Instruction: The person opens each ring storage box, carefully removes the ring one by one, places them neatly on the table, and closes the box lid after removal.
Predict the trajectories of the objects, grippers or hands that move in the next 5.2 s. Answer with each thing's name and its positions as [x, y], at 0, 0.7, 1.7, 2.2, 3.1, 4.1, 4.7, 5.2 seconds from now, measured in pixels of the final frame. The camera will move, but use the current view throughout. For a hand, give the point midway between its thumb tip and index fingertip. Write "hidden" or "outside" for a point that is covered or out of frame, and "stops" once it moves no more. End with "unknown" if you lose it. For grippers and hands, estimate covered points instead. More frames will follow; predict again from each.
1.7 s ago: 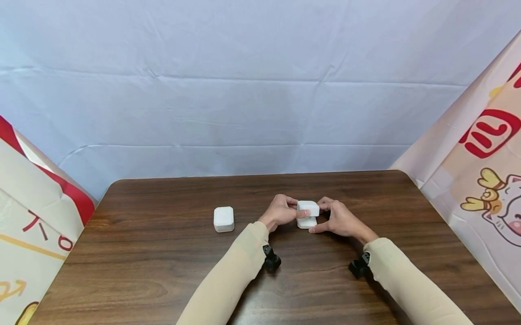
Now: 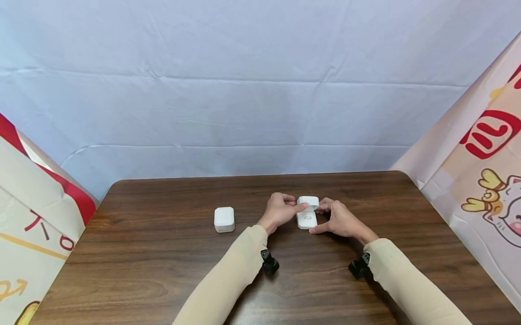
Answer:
small silver ring: [307, 218] [307, 218] [307, 218] [308, 218] [308, 219] [308, 220] [311, 230] [311, 248]
left hand: [307, 202] [306, 210] [311, 217] [311, 217] [312, 218] [313, 220] [317, 232] [316, 250]

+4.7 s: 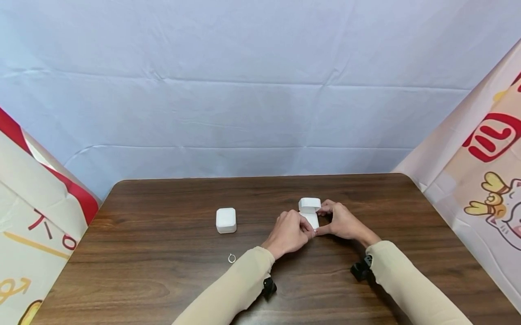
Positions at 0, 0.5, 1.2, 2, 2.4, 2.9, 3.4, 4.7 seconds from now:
small silver ring: [313, 231] [313, 250] [313, 257] stops
left hand: [319, 233] [318, 252] [315, 257] [315, 247] [312, 229] [310, 217] [308, 207] [311, 204]

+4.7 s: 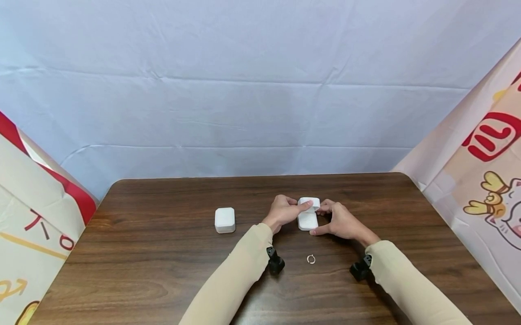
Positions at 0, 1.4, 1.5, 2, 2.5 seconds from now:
left hand: [310, 203] [312, 208] [312, 209] [312, 213] [312, 216]

